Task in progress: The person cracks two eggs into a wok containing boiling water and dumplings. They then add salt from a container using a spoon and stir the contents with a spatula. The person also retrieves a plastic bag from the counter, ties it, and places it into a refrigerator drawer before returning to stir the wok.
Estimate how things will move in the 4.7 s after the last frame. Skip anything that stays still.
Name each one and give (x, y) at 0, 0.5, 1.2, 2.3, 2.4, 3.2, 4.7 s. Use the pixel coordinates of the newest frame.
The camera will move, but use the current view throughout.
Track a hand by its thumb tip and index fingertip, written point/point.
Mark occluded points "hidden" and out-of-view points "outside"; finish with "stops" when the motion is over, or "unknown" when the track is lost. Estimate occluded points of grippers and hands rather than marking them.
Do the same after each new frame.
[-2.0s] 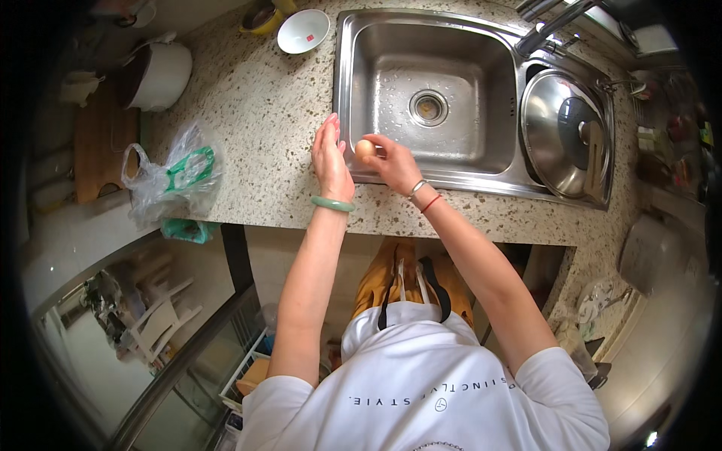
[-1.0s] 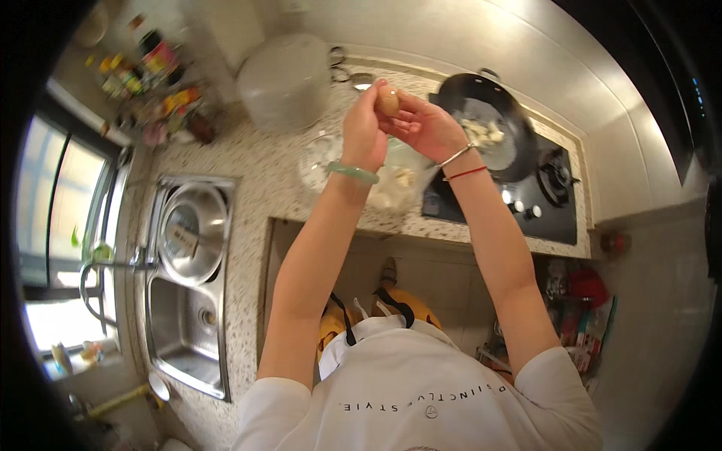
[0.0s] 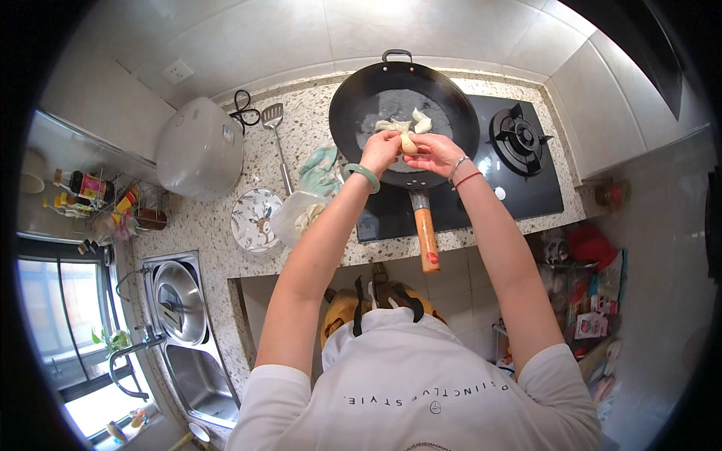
brown egg (shell): (408, 143) (414, 141) (404, 115) (398, 103) (398, 103) (380, 88) (212, 244)
left hand: (400, 137)/(403, 134) (415, 141)/(408, 135) (407, 115)/(400, 114) (395, 105)/(392, 96) (396, 105)/(393, 96) (363, 78)/(377, 82) (192, 249)/(200, 235)
right hand: (414, 135)/(407, 139) (421, 142)/(415, 140) (408, 113)/(405, 114) (401, 105)/(399, 97) (401, 104)/(399, 96) (390, 86)/(387, 78) (217, 221)/(207, 227)

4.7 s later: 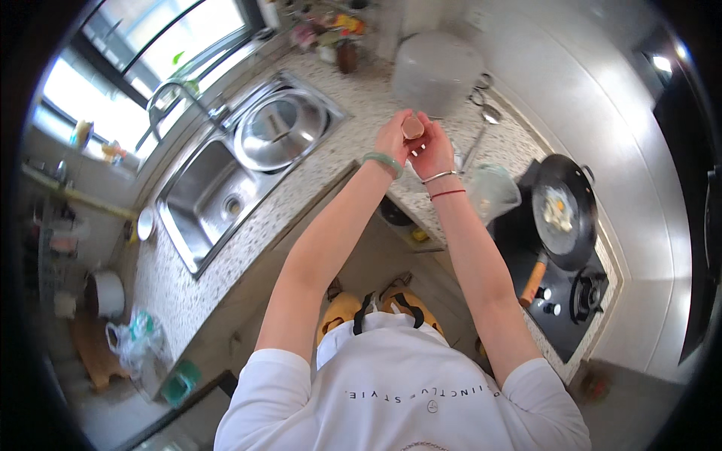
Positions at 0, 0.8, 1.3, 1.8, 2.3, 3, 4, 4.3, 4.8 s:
brown egg (shell): (412, 129) (202, 287) (181, 380) hidden hidden hidden hidden hidden hidden
clear plastic bag of dumplings: (492, 192) (492, 192) (492, 192) (492, 192) (492, 192) (492, 192) (487, 198) (493, 201) (490, 216)
left hand: (404, 112)/(413, 113) (187, 292)/(190, 281) (174, 387)/(173, 378) (174, 393)/(180, 388) (175, 327)/(175, 317) (419, 223)/(429, 213) (480, 178)/(481, 178) (492, 179)/(493, 190) (507, 181)/(500, 199)
right hand: (435, 123)/(419, 116) (200, 264)/(193, 271) (172, 366)/(172, 371) (167, 369)/(175, 374) (180, 304)/(176, 307) (484, 243)/(477, 233) (511, 206)/(508, 203) (517, 205)/(511, 199) (517, 213)/(514, 206)

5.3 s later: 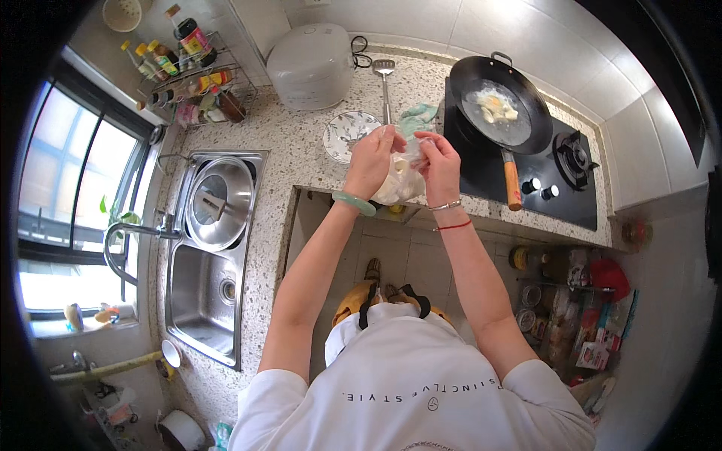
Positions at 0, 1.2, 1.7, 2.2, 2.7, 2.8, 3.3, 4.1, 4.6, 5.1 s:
clear plastic bag of dumplings: (399, 176) (403, 154) (414, 159) (422, 159) stops
salt container with green hinged lid: hidden hidden hidden (215, 113) (215, 113) (215, 113) (221, 107) (211, 130) (281, 99) (415, 85)
left hand: (393, 128)/(401, 145) (384, 112)/(393, 118) (360, 115)/(371, 119) (274, 108)/(290, 105) (203, 129)/(210, 126) (202, 126)/(209, 124) (214, 112)/(225, 121) (203, 139)/(215, 147) (268, 114)/(282, 117) (398, 97)/(406, 107)
right hand: (424, 141)/(417, 137) (404, 134)/(406, 132) (396, 141)/(398, 135) (327, 89)/(316, 94) (240, 113)/(233, 118) (236, 113)/(229, 118) (227, 116)/(223, 118) (240, 117)/(239, 121) (309, 78)/(308, 79) (448, 85)/(445, 82)

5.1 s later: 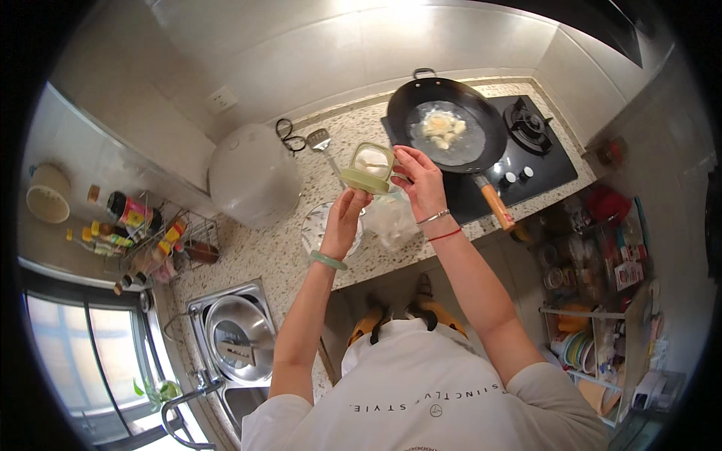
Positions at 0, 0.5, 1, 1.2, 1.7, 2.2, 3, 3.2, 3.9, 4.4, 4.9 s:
salt container with green hinged lid: (370, 167) (418, 148) (430, 136) (436, 134) (438, 132) (431, 130) (430, 129) (430, 129) (425, 130) (428, 131) (439, 134)
small salt spoon: (373, 165) (433, 141) (450, 132) (452, 135) (456, 132) (478, 124) (483, 135) (486, 133) (484, 117) (476, 105) (486, 122)
left hand: (361, 190)/(372, 193) (417, 175)/(416, 170) (431, 163)/(428, 159) (438, 160)/(433, 156) (439, 155)/(436, 154) (433, 152)/(431, 155) (431, 150)/(429, 153) (432, 150)/(430, 153) (427, 153)/(425, 154) (430, 154)/(429, 154) (440, 155)/(439, 158)
right hand: (402, 153)/(397, 149) (440, 148)/(444, 143) (459, 136)/(462, 136) (460, 136)/(464, 138) (470, 132)/(469, 137) (496, 128)/(495, 132) (497, 135)/(497, 140) (498, 134)/(499, 138) (494, 117)/(496, 121) (485, 106)/(487, 110) (494, 122)/(496, 126)

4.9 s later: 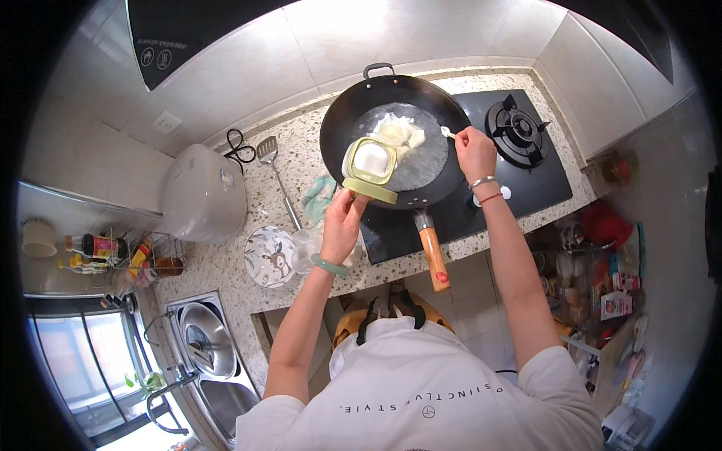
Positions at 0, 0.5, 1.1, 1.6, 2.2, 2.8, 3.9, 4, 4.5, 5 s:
salt container with green hinged lid: (370, 162) (384, 164) (379, 176) (356, 180) (338, 174) (332, 177) (328, 196) (316, 200) (233, 234) (171, 294)
small salt spoon: (450, 134) (450, 136) (394, 182) (375, 177) (391, 151) (391, 150) hidden hidden hidden hidden
left hand: (365, 193)/(369, 192) (376, 195)/(380, 196) (375, 213)/(374, 203) (356, 215)/(356, 205) (336, 207)/(340, 201) (329, 208)/(335, 204) (324, 223)/(331, 216) (312, 228)/(322, 221) (224, 256)/(246, 250) (173, 310)/(184, 302)
right hand: (460, 135)/(463, 139) (472, 146)/(471, 150) (410, 184)/(417, 185) (405, 174)/(405, 178) (404, 150)/(409, 154) (410, 150)/(412, 151) (371, 151)/(366, 172) (352, 154)/(351, 174) (267, 188)/(248, 197) (175, 264)/(180, 270)

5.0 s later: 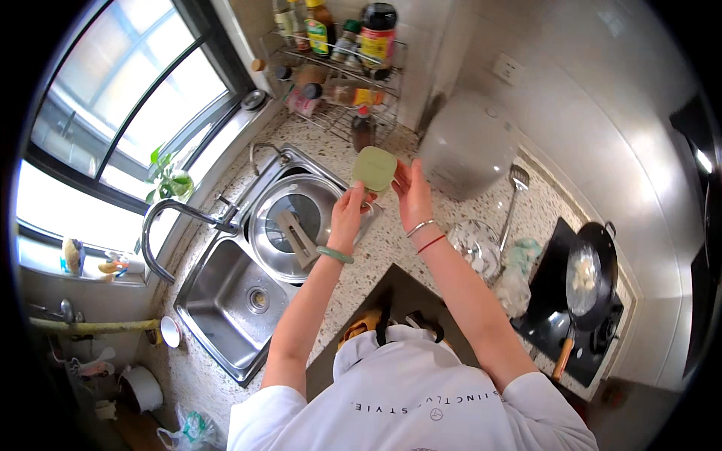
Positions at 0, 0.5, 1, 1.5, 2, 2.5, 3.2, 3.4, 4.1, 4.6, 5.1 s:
salt container with green hinged lid: (375, 169) (322, 121) (336, 115) stops
left hand: (358, 183)/(372, 191) (313, 134)/(328, 142) (328, 124)/(341, 132) (333, 118)/(344, 128) (334, 119)/(345, 130) (332, 118)/(339, 128) (329, 161)/(352, 151) (371, 141)/(392, 141) (471, 57)/(488, 73) (577, 164)/(592, 182) (589, 215)/(592, 233)
right hand: (421, 161)/(397, 162) (348, 126)/(340, 132) (346, 123)/(343, 128) (353, 122)/(348, 124) (354, 125)/(348, 129) (352, 127)/(348, 133) (406, 154)/(384, 148) (449, 139)/(423, 128) (597, 116)/(541, 94) (651, 213)/(605, 183) (599, 288)/(583, 266)

